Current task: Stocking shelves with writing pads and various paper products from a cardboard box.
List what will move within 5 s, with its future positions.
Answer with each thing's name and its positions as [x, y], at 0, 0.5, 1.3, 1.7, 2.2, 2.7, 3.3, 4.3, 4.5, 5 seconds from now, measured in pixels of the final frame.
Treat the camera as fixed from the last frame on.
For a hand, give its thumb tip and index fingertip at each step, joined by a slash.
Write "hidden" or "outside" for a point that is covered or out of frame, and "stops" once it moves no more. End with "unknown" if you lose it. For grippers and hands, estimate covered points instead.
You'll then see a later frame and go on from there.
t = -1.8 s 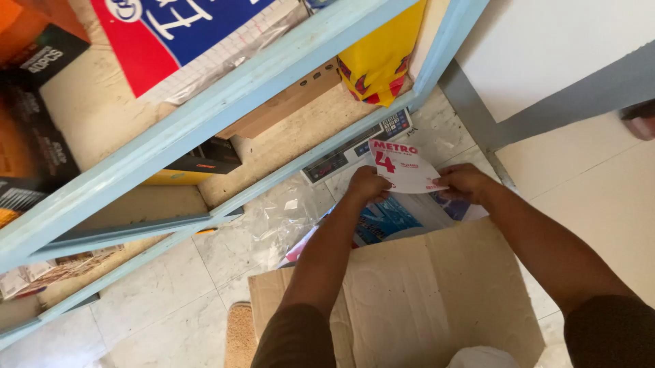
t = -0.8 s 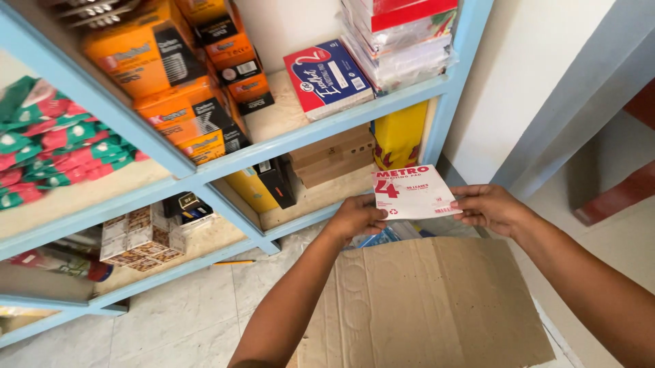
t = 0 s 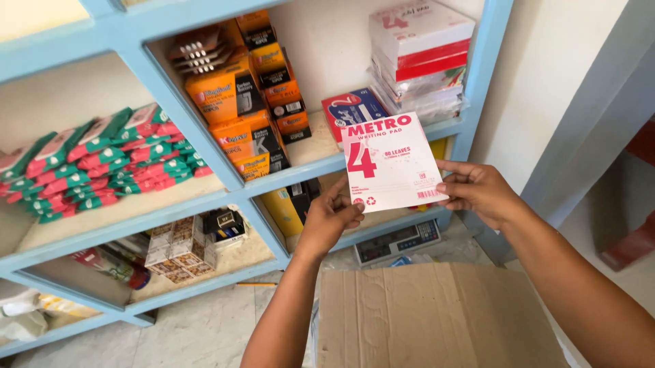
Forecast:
white and red Metro 4 writing pad: [391, 162] [372, 138] [368, 126] [364, 122] [362, 116] [364, 111] [365, 105] [362, 104] [369, 118] [369, 118]
left hand: [361, 207]/[348, 178] [343, 176]/[333, 159] [345, 157]/[335, 147] [343, 152]/[332, 144] [346, 152]/[336, 144] [350, 147]/[339, 139] [350, 143]/[338, 136] [350, 140]/[338, 135] [349, 145]/[339, 138] [401, 260]/[400, 249]
right hand: [440, 185]/[437, 165] [408, 153]/[404, 140] [405, 138]/[402, 133] [404, 136]/[400, 132] [401, 134]/[402, 125] [402, 131]/[402, 124] [399, 125]/[404, 124] [397, 123]/[403, 127] [401, 133]/[407, 136] [420, 232]/[422, 224]

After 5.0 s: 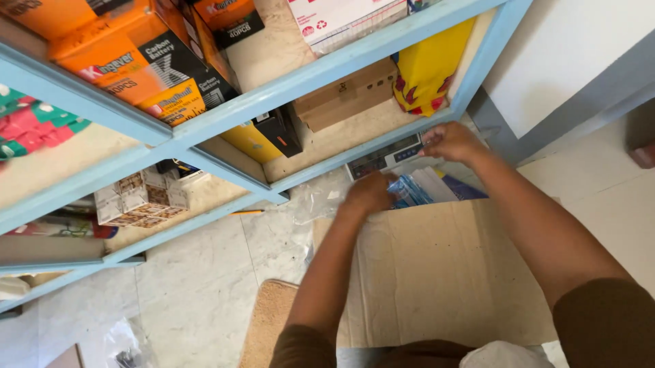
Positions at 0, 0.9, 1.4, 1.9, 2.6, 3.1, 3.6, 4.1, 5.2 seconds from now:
stack of navy and red Excellent 2 writing pads: hidden [367, 219] [367, 219] [367, 219] [367, 219] [367, 219] [367, 219] [367, 219] [383, 196]
flat brown cardboard sheet: [435, 276] [435, 276] [435, 276] [435, 276] [435, 276] [435, 276] [395, 293] [402, 265] [431, 269]
left hand: [396, 193]/[395, 178] [278, 329]/[272, 329] unknown
right hand: [419, 153]/[422, 141] [415, 175]/[416, 165] [414, 164]/[412, 158] [436, 184]/[432, 175] [419, 212]/[410, 202] [403, 202]/[393, 202] [385, 184]/[380, 178] [394, 203]/[395, 194] [391, 195]/[399, 171]

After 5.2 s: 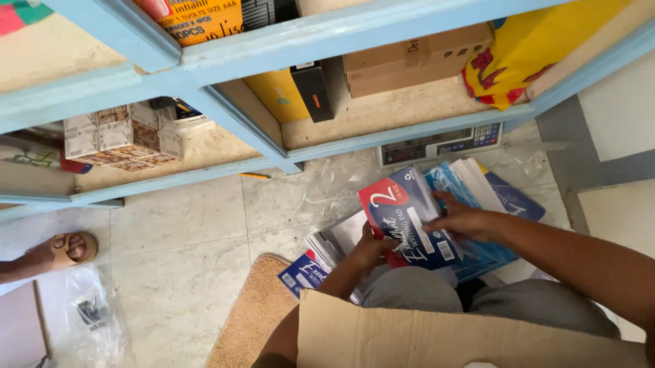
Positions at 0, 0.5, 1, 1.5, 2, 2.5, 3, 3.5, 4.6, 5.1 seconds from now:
stack of navy and red Excellent 2 writing pads: [409, 221] [404, 204] [417, 212] [474, 276] [518, 285] [605, 228] [646, 81] outside outside outside
left hand: [396, 242]/[378, 216] [381, 206]/[386, 202] [385, 198]/[399, 218] [412, 259]/[434, 273] [432, 358]/[395, 229] [478, 325]/[412, 169] [497, 188]/[432, 70] [515, 17]/outside outside [496, 21]/outside
right hand: [422, 226]/[434, 195] [425, 195]/[418, 208] [456, 205]/[434, 217] [560, 276]/[503, 279] [630, 327]/[547, 293] outside/[625, 220] outside outside outside outside

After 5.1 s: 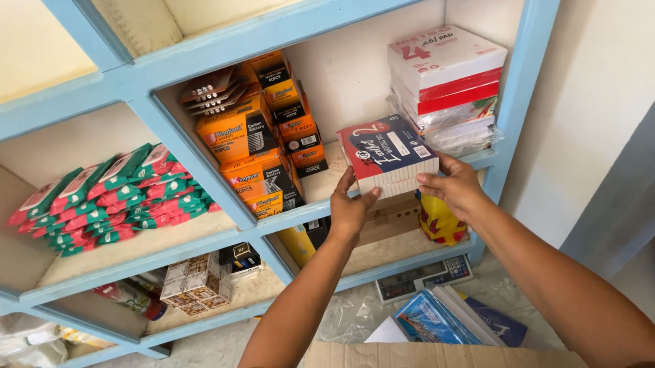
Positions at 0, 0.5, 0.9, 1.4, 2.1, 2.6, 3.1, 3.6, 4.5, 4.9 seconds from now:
stack of navy and red Excellent 2 writing pads: [387, 149] [385, 143] [384, 139] [383, 128] [383, 124] [403, 176] stops
plastic-wrapped Diamond 3 writing pad bundle: hidden hidden hidden hidden hidden hidden outside outside [321, 325] [391, 289]
left hand: [378, 191]/[352, 166] [377, 181]/[351, 156] [375, 177]/[350, 150] [372, 166]/[349, 140] [372, 161]/[351, 136] [369, 184]/[350, 154] outside/[305, 366] outside [312, 341]/[295, 321] [377, 292]/[369, 273]
right hand: [419, 175]/[423, 152] [416, 166]/[421, 146] [412, 163]/[419, 146] [407, 151]/[420, 143] [407, 148]/[427, 143] [413, 173]/[428, 160] [413, 342]/[407, 332] [433, 349]/[425, 339] [416, 329]/[410, 322] [413, 290]/[407, 287]

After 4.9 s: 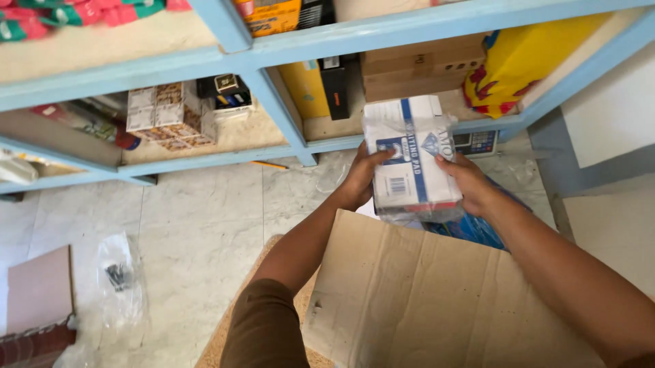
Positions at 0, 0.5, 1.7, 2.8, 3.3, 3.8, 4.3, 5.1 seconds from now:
plastic-wrapped Diamond 3 writing pad bundle: [411, 156] [418, 167] [429, 153] [436, 165] [424, 172] [433, 163] [433, 166] [420, 158]
left hand: [393, 158]/[384, 135] [389, 159]/[386, 158] [388, 115]/[386, 104] [443, 149]/[458, 128] [436, 156]/[434, 134] [411, 145]/[399, 118] [408, 155]/[385, 136] [389, 151]/[387, 161]
right hand: [435, 161]/[426, 157] [431, 176]/[425, 161] [436, 163]/[430, 145] [435, 157]/[432, 144] [424, 174]/[427, 138] [435, 164]/[447, 121] [451, 146]/[440, 142] [432, 162]/[422, 160]

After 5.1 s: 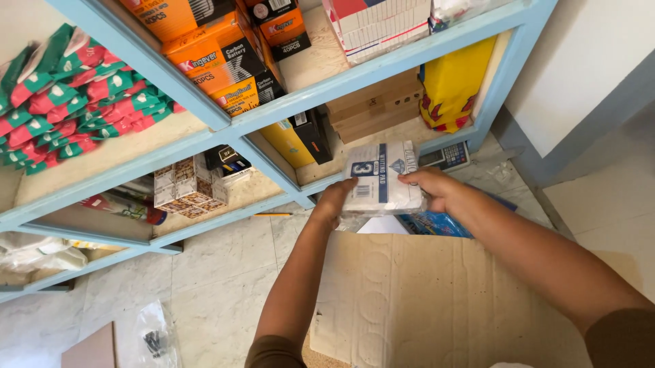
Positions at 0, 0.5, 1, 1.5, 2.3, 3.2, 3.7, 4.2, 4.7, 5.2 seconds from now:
plastic-wrapped Diamond 3 writing pad bundle: [383, 178] [388, 172] [394, 133] [386, 31] outside outside outside outside outside outside
left hand: [356, 178]/[360, 186] [362, 192]/[356, 168] [363, 188]/[344, 131] [357, 96]/[331, 42] [357, 48]/[334, 1] [342, 25]/outside [337, 39]/[338, 10] [348, 37]/[326, 14] [344, 18]/[317, 5] [330, 22]/[314, 21]
right hand: [400, 178]/[393, 178] [411, 188]/[399, 159] [435, 179]/[423, 113] [431, 75]/[409, 12] [440, 5]/outside outside outside outside outside outside

